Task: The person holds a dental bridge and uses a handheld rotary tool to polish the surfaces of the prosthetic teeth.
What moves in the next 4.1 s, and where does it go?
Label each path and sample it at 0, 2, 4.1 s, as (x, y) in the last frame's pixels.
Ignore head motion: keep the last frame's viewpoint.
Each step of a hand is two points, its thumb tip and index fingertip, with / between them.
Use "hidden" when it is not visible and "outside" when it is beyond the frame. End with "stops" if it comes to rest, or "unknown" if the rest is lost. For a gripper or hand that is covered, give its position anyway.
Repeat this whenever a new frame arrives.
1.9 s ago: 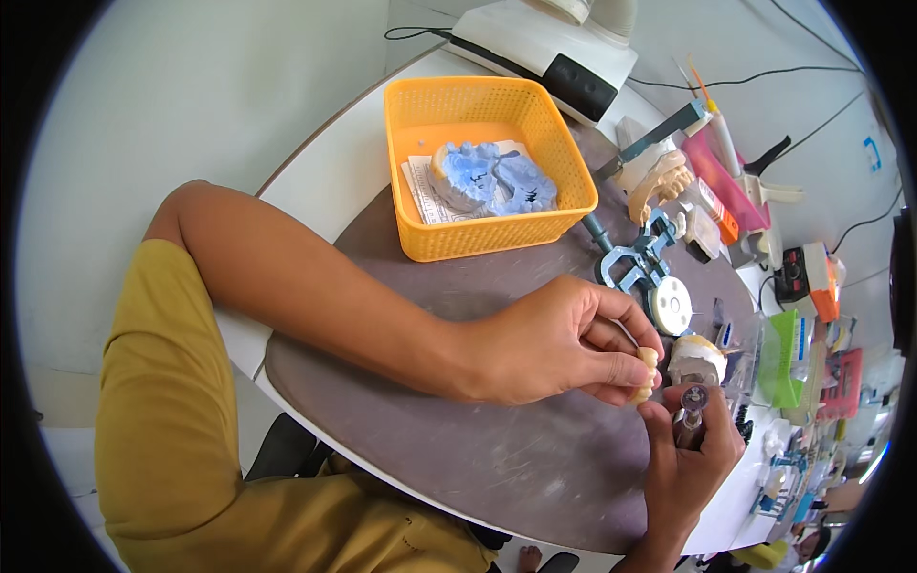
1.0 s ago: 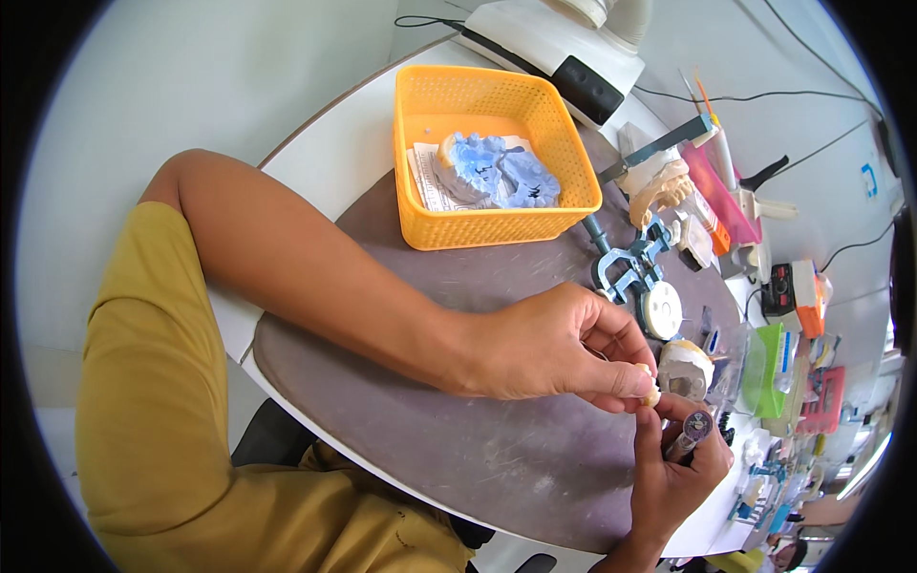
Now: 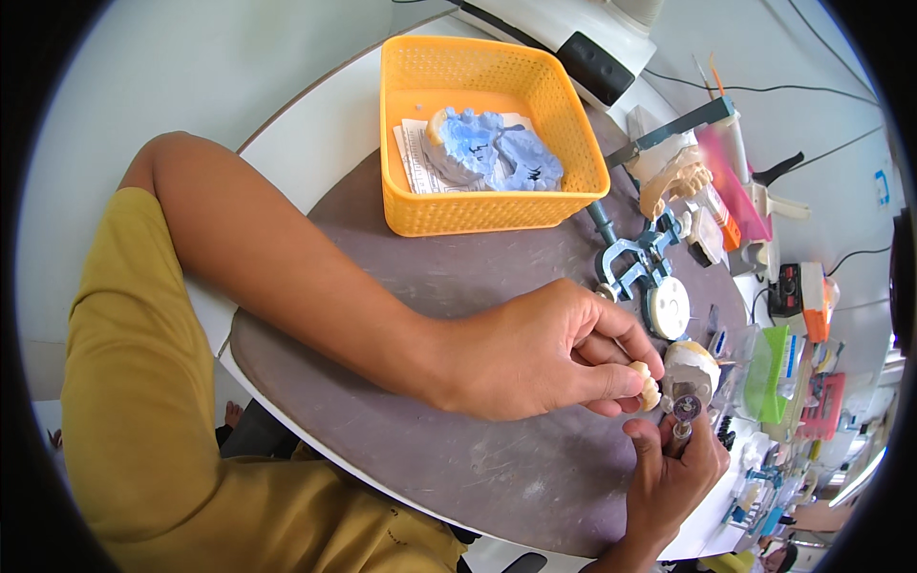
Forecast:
abrasive disc bit: (688, 407) (660, 411) (661, 412)
left hand: (647, 385)/(653, 380) (637, 409)/(627, 391) (637, 410)/(626, 393)

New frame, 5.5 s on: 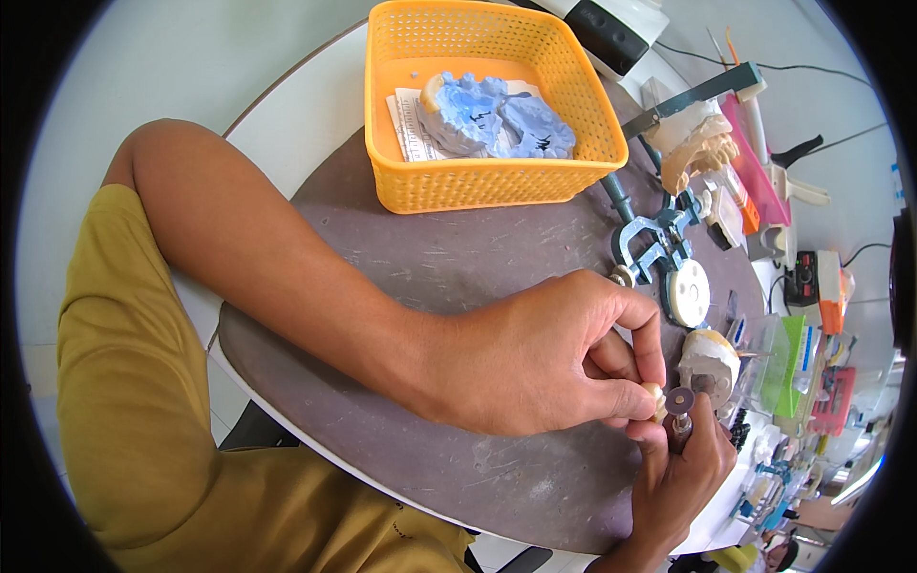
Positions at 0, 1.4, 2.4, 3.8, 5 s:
abrasive disc bit: (679, 401) (677, 398) (676, 400) (690, 396) (698, 408)
left hand: (653, 413)/(644, 392) (653, 411)/(648, 391) (649, 404)/(651, 387) (655, 386)/(648, 369) (667, 402)/(659, 402)
right hand: (625, 418)/(678, 415) (618, 419)/(678, 415) (619, 421)/(678, 413) (638, 409)/(684, 404) (663, 406)/(684, 418)

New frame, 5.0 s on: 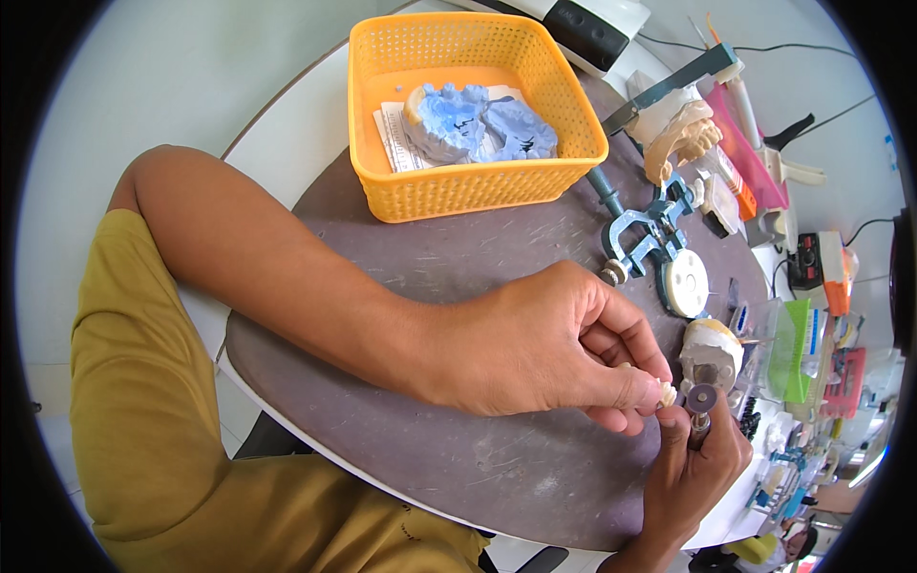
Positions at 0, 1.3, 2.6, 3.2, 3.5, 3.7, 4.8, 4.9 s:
ivory dental bridge: (666, 393) (663, 395) (661, 405) (653, 406) (662, 400) stops
abrasive disc bit: (701, 398) (681, 403) (683, 398) (687, 391) (698, 397) (696, 402) (680, 402) (680, 402)
left hand: (664, 393)/(658, 393) (669, 399)/(647, 398) (663, 412)/(640, 407) (654, 422)/(648, 409) (649, 402)/(649, 391) (649, 394)/(649, 385) (649, 401)/(646, 387) (648, 403)/(647, 388)
right hand: (664, 398)/(689, 409) (635, 412)/(678, 418) (637, 418)/(683, 407) (629, 417)/(686, 404) (636, 417)/(691, 400) (633, 416)/(692, 404) (637, 407)/(681, 423) (638, 407)/(681, 422)

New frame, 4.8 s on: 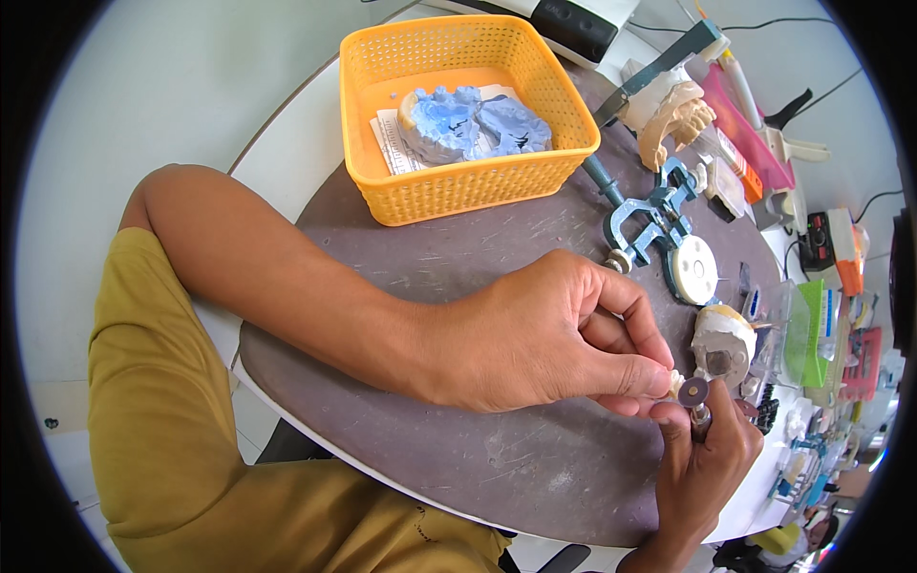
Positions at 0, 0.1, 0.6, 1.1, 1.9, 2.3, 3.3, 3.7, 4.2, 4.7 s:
ivory dental bridge: (673, 384) (673, 384) (671, 389) (662, 371) (661, 364) (659, 364) (609, 364) stops
black and silver rotary handpiece: (699, 421) (699, 421) (718, 426) (728, 416) (720, 423) (716, 424) (763, 513) (735, 538) (731, 526) (732, 515)
abrasive disc bit: (693, 391) (694, 391) (722, 395) (737, 383) (723, 392) (719, 396) (844, 491) (830, 510) (824, 478) (813, 449)
left hand: (658, 389)/(656, 377) (658, 392)/(657, 377) (662, 396)/(664, 382) (671, 372)/(682, 352) (654, 380)/(668, 341) (656, 380)/(672, 343) (632, 489)/(688, 471) (685, 548)/(706, 526) (674, 559)/(684, 534) (682, 555)/(689, 521)
right hand: (650, 398)/(696, 413) (650, 398)/(696, 412) (661, 403)/(708, 412) (686, 385)/(714, 400) (660, 410)/(710, 401) (656, 409)/(707, 408) (812, 494)/(792, 481) (784, 538)/(772, 507) (748, 547)/(755, 476) (815, 455)/(800, 429)

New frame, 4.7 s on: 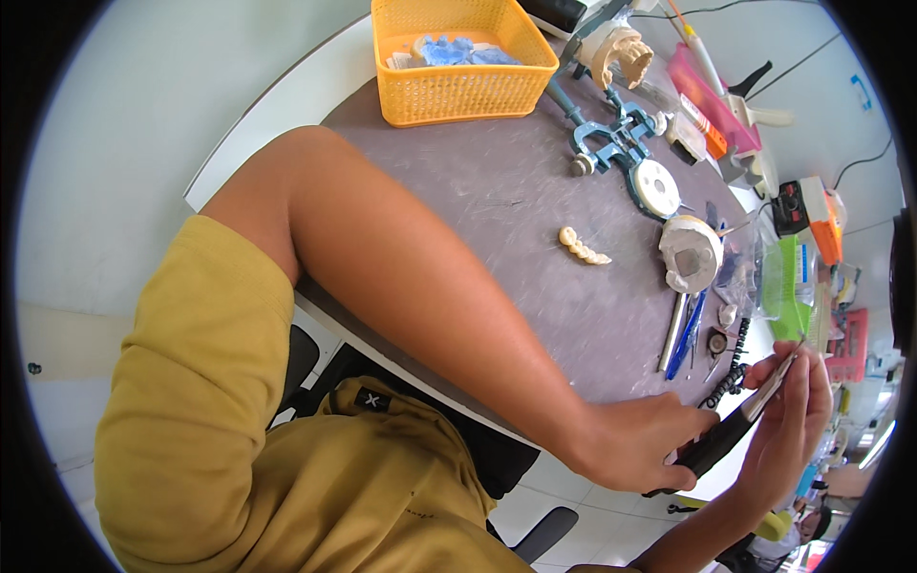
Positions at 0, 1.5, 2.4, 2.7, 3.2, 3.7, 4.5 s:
ivory dental bridge: (582, 249) (582, 249) (582, 249) (582, 249) (582, 249) (582, 249) (642, 260)
black and silver rotary handpiece: (728, 431) (711, 441) (711, 424) (710, 411) (711, 390) (714, 462) (753, 408)
abrasive disc bit: (801, 344) (653, 290) (653, 290) (653, 290) (653, 290) hidden hidden
small grinding bur: hidden (798, 333) (766, 325) (752, 306) (734, 291) (730, 289) (720, 286)
left hand: (681, 484)/(682, 448) (670, 493)/(678, 458) (682, 481)/(670, 454) (691, 472)/(673, 450) (698, 453)/(688, 432) (682, 473)/(700, 457) (626, 271)/(651, 255)
right hand: (804, 352)/(782, 334) (794, 340)/(803, 308) (768, 323)/(767, 309) (759, 305)/(756, 289) (705, 383)/(724, 387) outside/(601, 490) (742, 374)/(738, 310)

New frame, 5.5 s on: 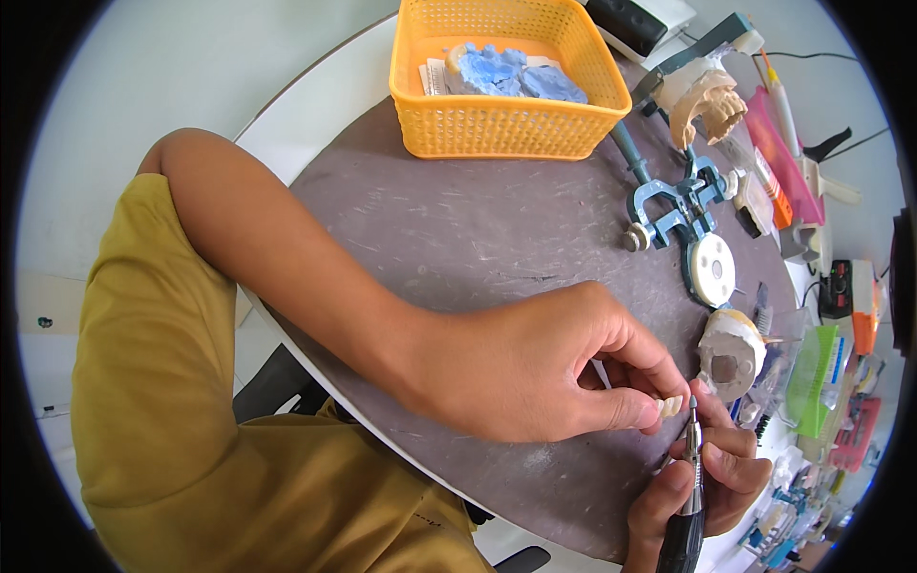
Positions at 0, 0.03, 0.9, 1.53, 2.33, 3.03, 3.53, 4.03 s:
black and silver rotary handpiece: (686, 516) (686, 516) (680, 515) (680, 510) (678, 510) (698, 534) (762, 545) (693, 508)
small grinding bur: (693, 403) (692, 403) (680, 401) (676, 400) (673, 400) (685, 491) (689, 442) (689, 396)
right hand: (669, 476)/(712, 455) (669, 475)/(712, 455) (655, 476)/(701, 455) (651, 473)/(698, 448) (643, 472)/(695, 448) outside/(731, 563) (776, 564)/(771, 520) (681, 475)/(709, 453)

